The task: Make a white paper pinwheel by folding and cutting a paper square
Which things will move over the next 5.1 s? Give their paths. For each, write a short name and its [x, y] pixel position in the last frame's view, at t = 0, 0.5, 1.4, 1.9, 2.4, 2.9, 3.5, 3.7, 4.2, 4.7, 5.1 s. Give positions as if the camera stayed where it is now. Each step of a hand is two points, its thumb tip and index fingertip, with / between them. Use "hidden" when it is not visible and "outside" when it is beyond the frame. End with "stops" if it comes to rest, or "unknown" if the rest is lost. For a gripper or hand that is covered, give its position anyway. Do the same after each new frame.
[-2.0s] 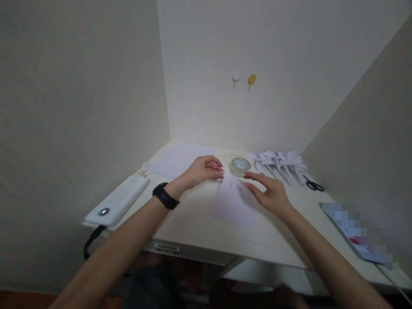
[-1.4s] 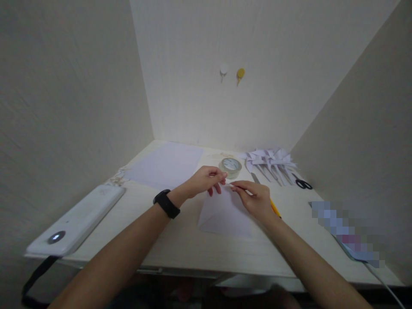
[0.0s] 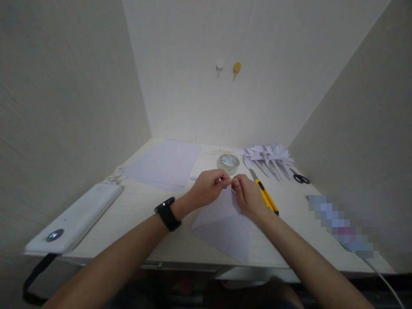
white paper square for a pinwheel: [225, 220] [225, 221] [224, 224] [224, 224] [224, 225] [225, 228] [225, 228] [227, 226] [223, 183] [221, 185] [216, 189]
left hand: [229, 181]/[227, 187] [231, 178]/[225, 187] [230, 179]/[226, 186] [230, 177]/[227, 186] [234, 185]/[226, 189] [230, 189]/[227, 189] [232, 190]/[226, 188] [229, 195]/[223, 194] [213, 166]/[210, 166] [217, 171]/[216, 166] [234, 208]/[242, 197]
right hand: [234, 181]/[231, 185] [235, 181]/[232, 185] [235, 179]/[235, 192] [234, 183]/[232, 191] [228, 189]/[233, 185] [228, 190]/[223, 184] [239, 175]/[235, 174] [242, 173]/[239, 173] [239, 174]/[241, 167] [238, 180]/[239, 168] [234, 189]/[233, 178]

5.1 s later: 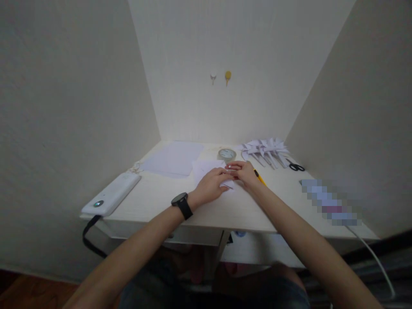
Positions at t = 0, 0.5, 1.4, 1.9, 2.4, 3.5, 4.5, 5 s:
white paper square for a pinwheel: [214, 174] [219, 192] [221, 197] stops
left hand: [230, 189]/[236, 179] [228, 188]/[226, 188] [228, 191]/[223, 184] [229, 189]/[223, 189] [230, 191]/[225, 189] [228, 193]/[226, 193] stops
right hand: [229, 173]/[228, 165] [234, 175]/[236, 174] [233, 183]/[231, 181] [236, 184]/[234, 180] [230, 191]/[231, 188] [228, 193]/[230, 191] [227, 198]/[229, 190] [227, 199]/[229, 191]

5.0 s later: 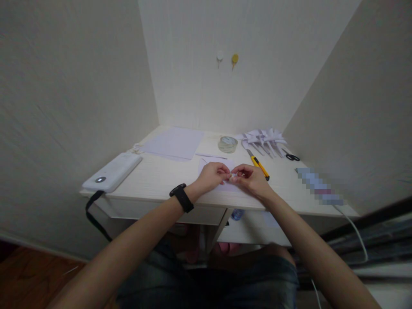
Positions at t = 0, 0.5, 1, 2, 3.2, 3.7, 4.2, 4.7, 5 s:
white paper square for a pinwheel: [221, 179] [222, 180] [222, 178] [221, 177] [217, 185] [215, 188] stops
left hand: [229, 177]/[229, 175] [232, 178]/[231, 177] [232, 176]/[231, 178] [225, 162]/[227, 160] [216, 173]/[221, 172] [223, 179]/[222, 170] [224, 179]/[221, 165] [224, 179]/[217, 159] [222, 180]/[218, 162]
right hand: [230, 179]/[231, 174] [231, 177]/[232, 173] [231, 179]/[231, 173] [232, 182]/[233, 180] [232, 185]/[231, 181] [225, 191]/[226, 182] [225, 190]/[226, 182] [225, 187]/[226, 180] [224, 184]/[227, 180]

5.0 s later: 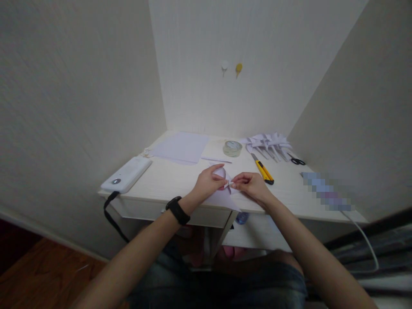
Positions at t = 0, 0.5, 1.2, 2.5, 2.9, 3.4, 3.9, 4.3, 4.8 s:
left hand: [227, 182]/[224, 165] [226, 182]/[224, 166] [227, 181]/[225, 168] [226, 183]/[227, 170] [227, 185]/[226, 175] [229, 185]/[227, 177] stops
right hand: [230, 186]/[232, 183] [234, 183]/[232, 184] [239, 187]/[229, 187] [236, 188]/[230, 190] [232, 190]/[227, 180] [234, 184]/[232, 181] [234, 185]/[234, 174] [238, 191]/[237, 182] [236, 198]/[234, 191]

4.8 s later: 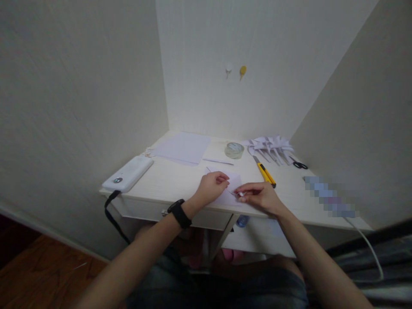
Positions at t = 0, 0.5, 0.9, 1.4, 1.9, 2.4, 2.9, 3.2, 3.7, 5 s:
left hand: [227, 183]/[229, 181] [230, 172]/[237, 168] [231, 172]/[237, 173] [227, 185]/[232, 184] [226, 187]/[230, 184] [228, 188]/[231, 185] [227, 189]/[230, 184] [226, 190]/[223, 179] [226, 189]/[220, 177] [232, 192]/[225, 176]
right hand: [238, 201]/[236, 193] [236, 202]/[235, 197] [237, 200]/[236, 195] [238, 201]/[236, 196] [236, 195]/[236, 188] [234, 195]/[234, 188] [232, 193]/[233, 184] [229, 193]/[230, 185] [228, 195]/[230, 188] [228, 191]/[234, 187]

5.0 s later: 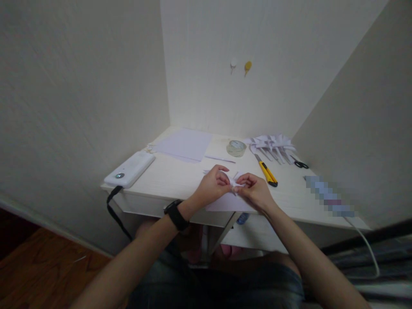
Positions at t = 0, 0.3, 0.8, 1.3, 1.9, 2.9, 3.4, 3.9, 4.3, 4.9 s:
white paper square for a pinwheel: [230, 194] [230, 191] [236, 188] [238, 187] [235, 181] [237, 180] [234, 184] stops
left hand: [234, 190]/[227, 173] [231, 187]/[230, 171] [235, 187]/[242, 178] [238, 183]/[239, 179] [235, 166]/[235, 159] [237, 166]/[239, 165] [234, 175]/[235, 173] [230, 180]/[227, 174] [230, 180]/[227, 172] [236, 181]/[233, 170]
right hand: [231, 189]/[236, 184] [234, 190]/[236, 174] [238, 196]/[241, 190] [239, 193]/[240, 182] [242, 191]/[243, 186] [243, 186]/[242, 179] [241, 189]/[239, 182] [241, 185]/[240, 179] [241, 186]/[240, 182] [238, 189]/[238, 185]

